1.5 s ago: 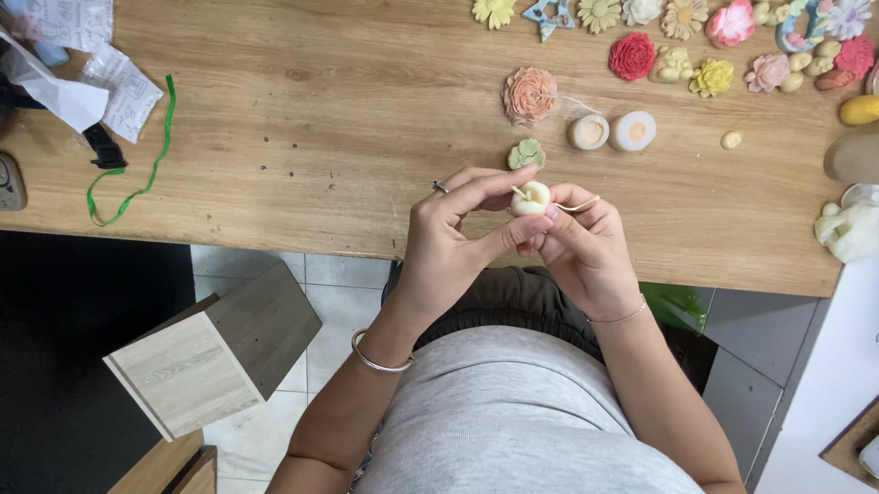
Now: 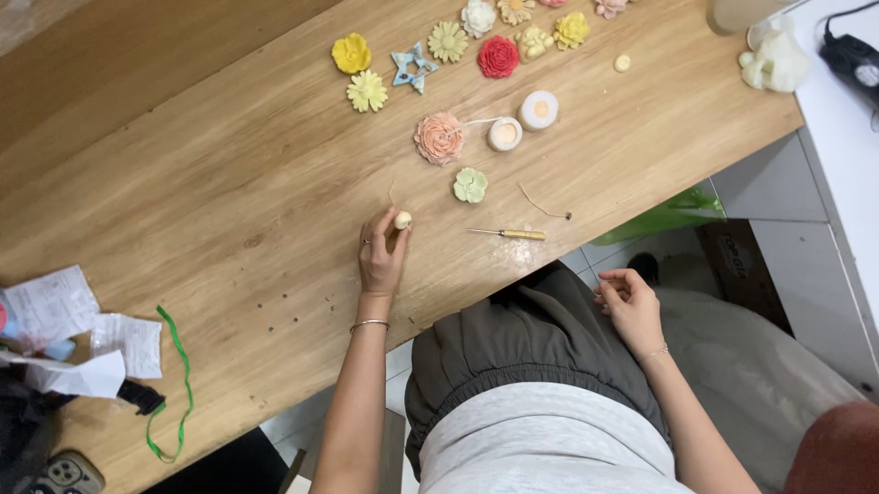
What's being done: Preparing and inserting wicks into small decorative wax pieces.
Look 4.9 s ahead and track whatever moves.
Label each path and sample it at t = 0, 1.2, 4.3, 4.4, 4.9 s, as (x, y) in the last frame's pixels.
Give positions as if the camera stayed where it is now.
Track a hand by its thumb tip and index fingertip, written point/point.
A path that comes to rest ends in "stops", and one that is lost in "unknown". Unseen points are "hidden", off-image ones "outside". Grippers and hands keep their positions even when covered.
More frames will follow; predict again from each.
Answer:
small round cream wax candle with wick: (402, 220) hidden hidden hidden (457, 278)
small teal-handled scissors: hidden hidden outside outside (713, 246)
left hand: (408, 227)/(392, 209) (551, 217)/(552, 195) unknown
right hand: (604, 284)/(602, 278) (683, 278)/(693, 256) outside outside (702, 272)/(702, 256)

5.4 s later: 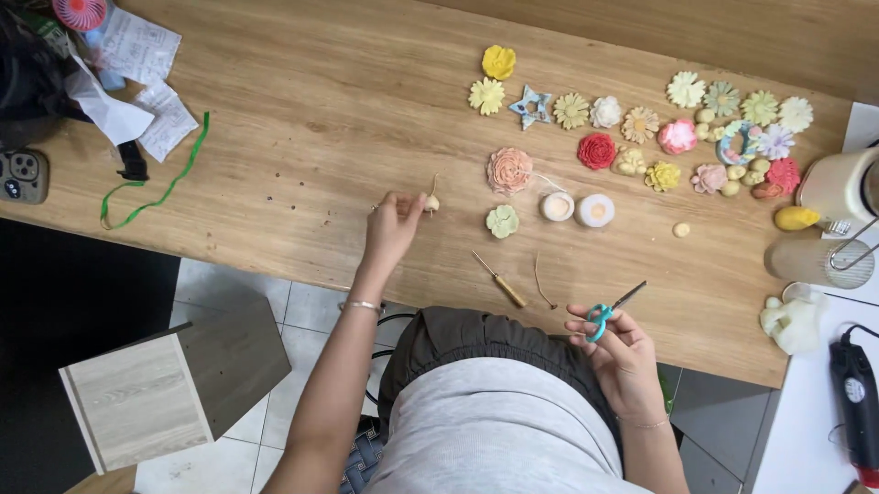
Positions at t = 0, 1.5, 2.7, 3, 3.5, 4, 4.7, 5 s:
small round cream wax candle with wick: (431, 203) (486, 219) (491, 226) stops
small teal-handled scissors: (607, 313) (520, 259) (520, 265) (519, 264) (516, 263) (520, 263) stops
left hand: (430, 198)/(420, 202) (486, 243)/(492, 202) (487, 248)/(497, 210) (486, 246)/(495, 209) (485, 245)/(494, 207) (485, 248)/(492, 209) (500, 245)/(507, 217) (505, 237)/(507, 228)
right hand: (596, 326)/(592, 316) (515, 284)/(542, 273) (515, 288)/(535, 280) (516, 286)/(535, 281) (512, 283)/(533, 280) (517, 283)/(535, 282) stops

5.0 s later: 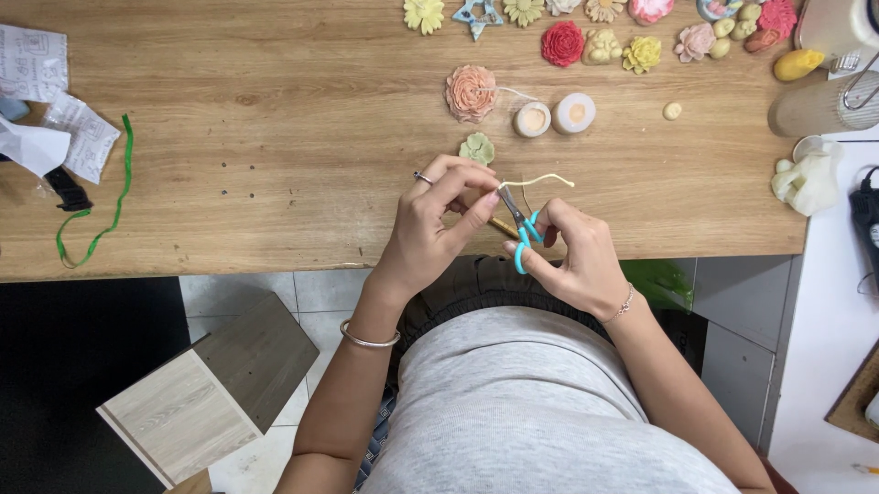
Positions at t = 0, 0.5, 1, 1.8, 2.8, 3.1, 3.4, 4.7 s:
small round cream wax candle with wick: (471, 196) hidden hidden (539, 223) (732, 303) (737, 293) (709, 271) (559, 221)
small teal-handled scissors: (522, 225) (522, 231) (522, 232) (578, 209) stops
left hand: (494, 198)/(494, 187) (496, 210)/(499, 198) (489, 213)/(487, 204) (541, 238)/(552, 205) (732, 308)/(745, 277) (740, 294)/(746, 258) (710, 266)/(716, 241) (545, 213)/(558, 197)
right hand: (515, 248)/(544, 241) (518, 255)/(545, 246) (522, 255)/(546, 244) (583, 220)/(597, 213) (773, 306)/(755, 284) (800, 300)/(759, 285) (765, 273)/(719, 263) (594, 229)/(581, 216)

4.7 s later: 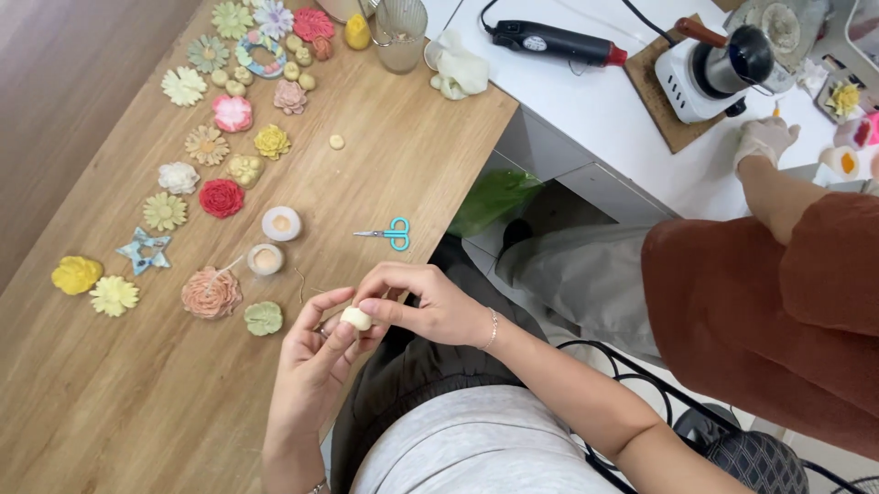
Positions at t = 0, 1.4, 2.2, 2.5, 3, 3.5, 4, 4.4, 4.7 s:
small round cream wax candle with wick: (356, 318) (374, 210) (386, 178) (389, 184) (399, 190) (392, 192) (383, 204) stops
black heat gun with red nozzle: (556, 43) (556, 43) (556, 43) (556, 43) (559, 67) outside outside outside outside
ribbed glass cup with wax scraps: (400, 34) (411, 80) (427, 64) stops
left hand: (345, 321)/(349, 291) (368, 214)/(368, 199) (389, 177)/(379, 178) (401, 183)/(390, 188) (408, 187)/(398, 190) (399, 191)/(387, 193) (390, 203)/(380, 204) stops
right hand: (367, 310)/(359, 304) (423, 121)/(421, 43) (454, 55)/(447, 48) (507, 38)/(502, 26) (536, 89)/(551, 64) outside outside outside outside

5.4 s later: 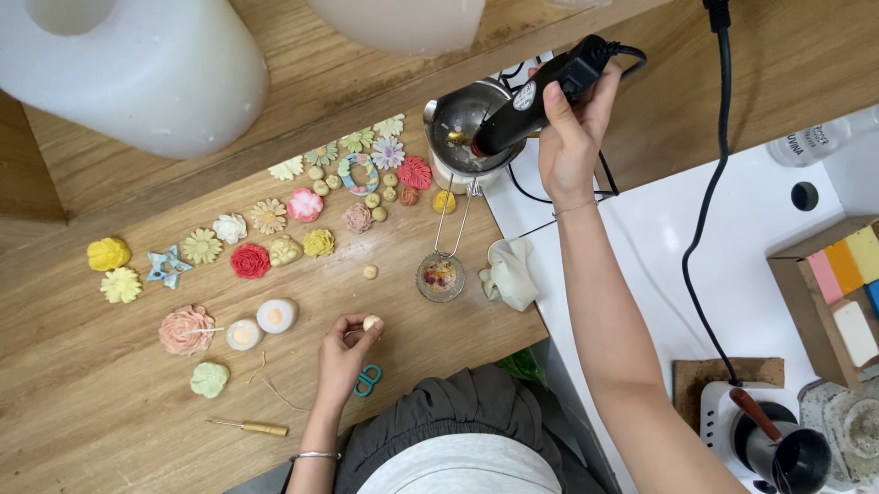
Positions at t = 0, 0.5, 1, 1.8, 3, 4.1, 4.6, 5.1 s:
black heat gun with red nozzle: (538, 99) (535, 102) (535, 100) (533, 99) (521, 104) (486, 131) (506, 94) (498, 124)
left hand: (377, 326)/(370, 318) (377, 326)/(370, 319) (377, 326)/(369, 318) (376, 326)/(369, 318) (360, 313)/(371, 312) (344, 313)/(363, 314) (344, 325)/(356, 322) (354, 321)/(365, 318)
right hand: (554, 87)/(586, 47) (543, 88)/(574, 55) (545, 85)/(574, 51) (546, 83)/(577, 45) (547, 80)/(576, 51) (562, 84)/(544, 71) (549, 54)/(587, 20) (548, 79)/(563, 60)

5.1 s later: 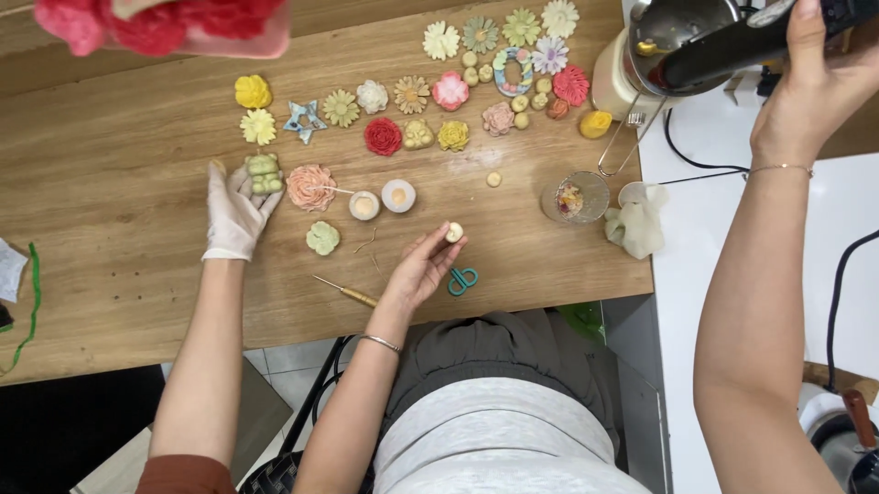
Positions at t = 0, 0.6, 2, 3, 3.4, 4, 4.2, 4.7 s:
small round cream wax candle with wick: (453, 232) (451, 236) (452, 237) (453, 240) (459, 238) (473, 211) (483, 207) (560, 216)
black heat gun with red nozzle: (755, 41) (754, 43) (869, 4) outside outside (712, 250) (710, 247) (720, 229)
left hand: (441, 228)/(451, 229) (441, 233)/(450, 235) (441, 233)/(449, 235) (443, 236)/(449, 237) (449, 233)/(457, 236) (457, 209)/(467, 209) (467, 204)/(479, 202) (562, 232)/(556, 184)
right hand: (804, 12)/outside (822, 38)/(807, 18) (813, 14)/outside (860, 13)/outside outside (643, 217)/(669, 201) (638, 222)/(662, 201) (710, 83)/(733, 72)

